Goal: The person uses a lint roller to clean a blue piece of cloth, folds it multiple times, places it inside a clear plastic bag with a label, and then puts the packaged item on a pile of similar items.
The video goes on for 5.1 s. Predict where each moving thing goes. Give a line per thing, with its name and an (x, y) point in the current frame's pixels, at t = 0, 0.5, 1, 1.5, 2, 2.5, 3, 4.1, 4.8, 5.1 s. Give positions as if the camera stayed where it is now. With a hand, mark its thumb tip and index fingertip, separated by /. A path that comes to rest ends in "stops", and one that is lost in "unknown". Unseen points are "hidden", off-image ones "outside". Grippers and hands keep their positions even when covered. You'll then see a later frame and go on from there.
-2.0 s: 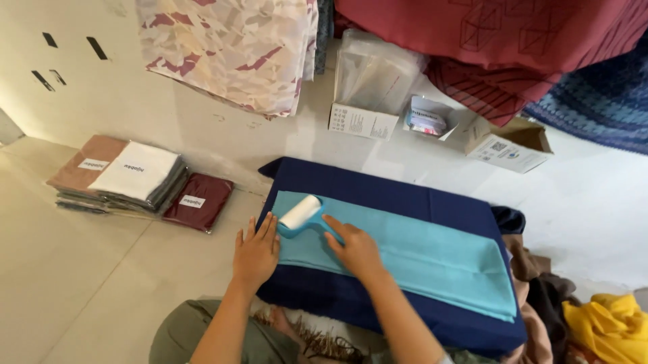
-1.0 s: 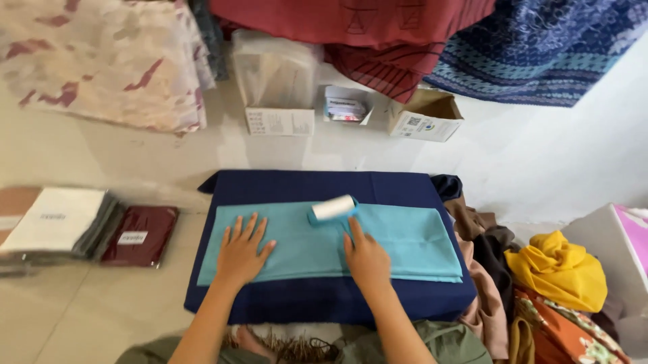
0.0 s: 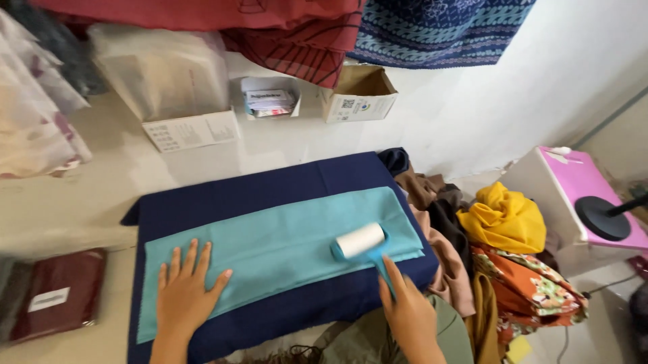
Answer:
blue lint roller: (368, 249) (378, 198) (418, 266) (432, 123) (372, 96) (385, 100) stops
light blue cloth: (281, 253) (281, 253) (281, 253) (287, 252) (284, 261) (276, 260) (309, 247) (351, 234) (367, 236) (371, 239)
left hand: (231, 275)/(206, 245) (228, 274)/(204, 244) (227, 278)/(203, 250) (189, 291)/(146, 291) (178, 292)/(165, 289) (181, 309)/(175, 267) (198, 275)/(192, 218) (405, 248)/(402, 205) (308, 229)/(310, 221) (285, 236)/(306, 223)
right hand: (382, 284)/(387, 259) (387, 221)/(396, 205) (432, 302)/(438, 272) (457, 168)/(464, 141) (380, 101)/(392, 88) (298, 285)/(278, 213) (308, 289)/(274, 218) (394, 213)/(399, 207) (384, 236)/(384, 220) (304, 292)/(312, 281)

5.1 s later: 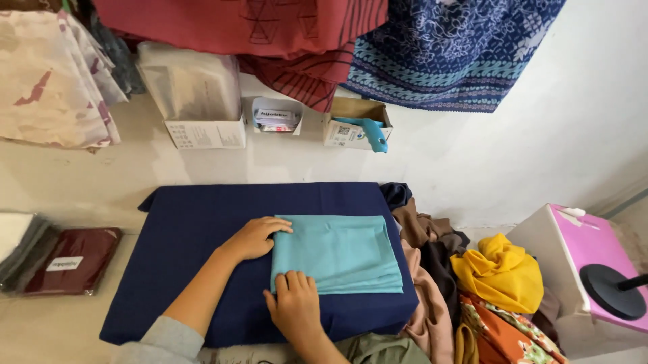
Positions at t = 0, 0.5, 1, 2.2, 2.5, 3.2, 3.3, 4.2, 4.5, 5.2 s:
light blue cloth: (336, 254) (343, 253) (280, 272) (261, 268) (260, 262) (253, 234) (252, 235) (253, 217) (258, 254) (264, 242)
left hand: (267, 240)/(289, 232) (280, 232)/(285, 226) (242, 191)/(234, 185) (232, 333)/(254, 303) (230, 317)/(249, 299) (215, 225)/(212, 232) (214, 225)/(210, 234) (222, 225)/(205, 204) (217, 278)/(231, 266) (238, 235)/(230, 239)
right hand: (268, 293)/(277, 284) (311, 282)/(314, 275) (339, 187)/(335, 192) (313, 315)/(305, 291) (317, 304)/(297, 284) (282, 204)/(291, 213) (280, 204)/(290, 213) (291, 215)/(300, 203) (311, 273)/(291, 259) (294, 233)/(297, 233)

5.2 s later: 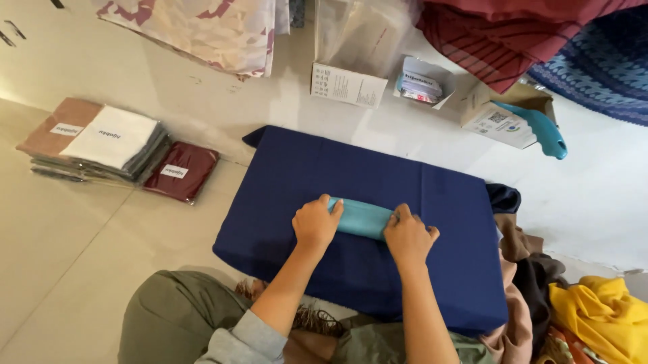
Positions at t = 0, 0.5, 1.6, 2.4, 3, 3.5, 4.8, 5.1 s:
light blue cloth: (361, 219) (359, 223) (405, 264) (420, 261) (421, 256) (413, 254) (382, 268) (384, 274)
clear plastic bag: hidden hidden hidden (394, 34) (346, 203) (327, 214) (304, 214) (318, 215)
left hand: (340, 205)/(328, 206) (338, 205)/(326, 205) (366, 133)/(358, 125) outside (356, 236)/(360, 231) (344, 272)/(337, 253) (343, 226)/(342, 220) (353, 231)/(354, 224)
right hand: (394, 219)/(396, 220) (379, 207)/(378, 200) (410, 263)/(407, 238) (424, 257)/(424, 233) (423, 254)/(426, 230) (416, 252)/(418, 229) (384, 266)/(374, 245) (385, 272)/(372, 251)

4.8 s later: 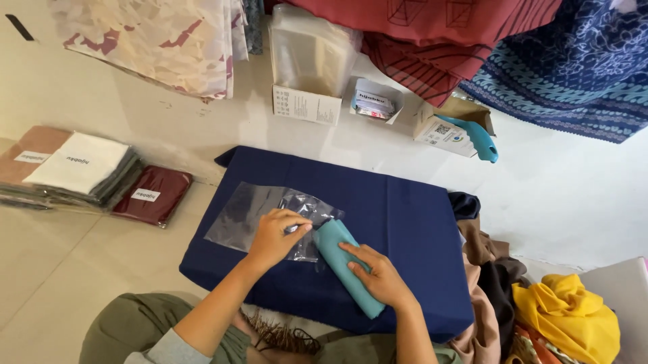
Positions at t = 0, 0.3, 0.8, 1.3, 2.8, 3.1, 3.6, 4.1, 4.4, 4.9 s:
light blue cloth: (349, 267) (350, 273) (348, 277) (348, 273) (345, 260) (349, 266) (330, 250) (315, 241) (311, 236) (282, 216)
clear plastic bag: (271, 220) (284, 220) (299, 223) (309, 226) (309, 226) (300, 228) (292, 226) (295, 227) stops
left hand: (310, 229)/(309, 225) (318, 233)/(320, 227) (326, 248)/(330, 242) (276, 235)/(275, 233) (276, 234)/(260, 221) (349, 244)/(351, 220) (345, 260)/(349, 232) (341, 251)/(349, 229) (334, 250)/(338, 227) (335, 251)/(341, 230)
right hand: (350, 265)/(340, 246) (351, 271)/(338, 251) (351, 271)/(351, 233) (352, 268)/(348, 238) (352, 314)/(345, 262) (365, 316)/(363, 266) (351, 288)/(341, 258) (337, 292)/(329, 260) (333, 280)/(326, 264) (315, 267)/(311, 256)

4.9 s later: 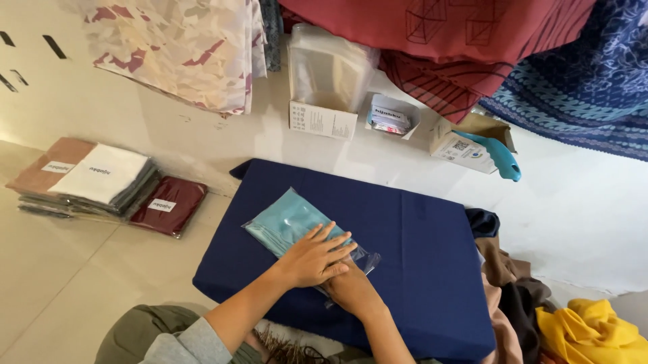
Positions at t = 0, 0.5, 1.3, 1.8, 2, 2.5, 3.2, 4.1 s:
light blue cloth: (294, 231) (306, 238) (315, 247) (319, 252) (317, 258) (318, 271) (326, 239) (322, 241)
clear plastic bag: (309, 243) (315, 248) (327, 252) (329, 257) (327, 260) (322, 272) (335, 241) (334, 242)
left hand: (347, 269)/(353, 246) (294, 229)/(297, 209) (311, 240)/(306, 214) (313, 245)/(309, 220) (311, 248)/(305, 226) (286, 245)/(292, 229) (291, 229)/(294, 218) (259, 180)/(262, 179)
right hand: (325, 284)/(322, 272) (342, 288)/(333, 278) (316, 243)/(342, 223) (319, 248)/(345, 230) (320, 249)/(340, 229) (355, 254)/(355, 232) (391, 259)/(389, 245) (394, 121)/(398, 116)

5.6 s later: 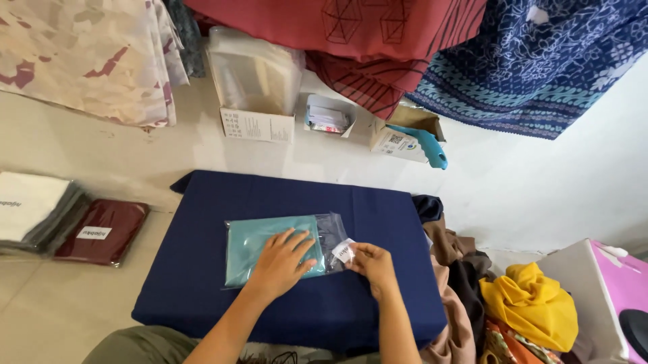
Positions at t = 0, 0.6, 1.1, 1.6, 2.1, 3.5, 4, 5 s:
white hijabku label: (344, 251) (340, 233) (335, 237) (335, 238) (326, 243) (325, 247) (325, 246) (314, 242)
left hand: (315, 260)/(314, 242) (317, 259)/(315, 237) (317, 261)/(314, 236) (314, 262)/(313, 241) (317, 263)/(317, 236) (323, 261)/(314, 232) (321, 259)/(315, 230) (300, 247)/(299, 222)
right hand: (355, 253)/(351, 246) (351, 236)/(347, 230) (346, 239)/(342, 233) (345, 241)/(341, 235) (336, 241)/(329, 238) (331, 244)/(333, 243) (333, 243)/(331, 243) (324, 241)/(321, 238)

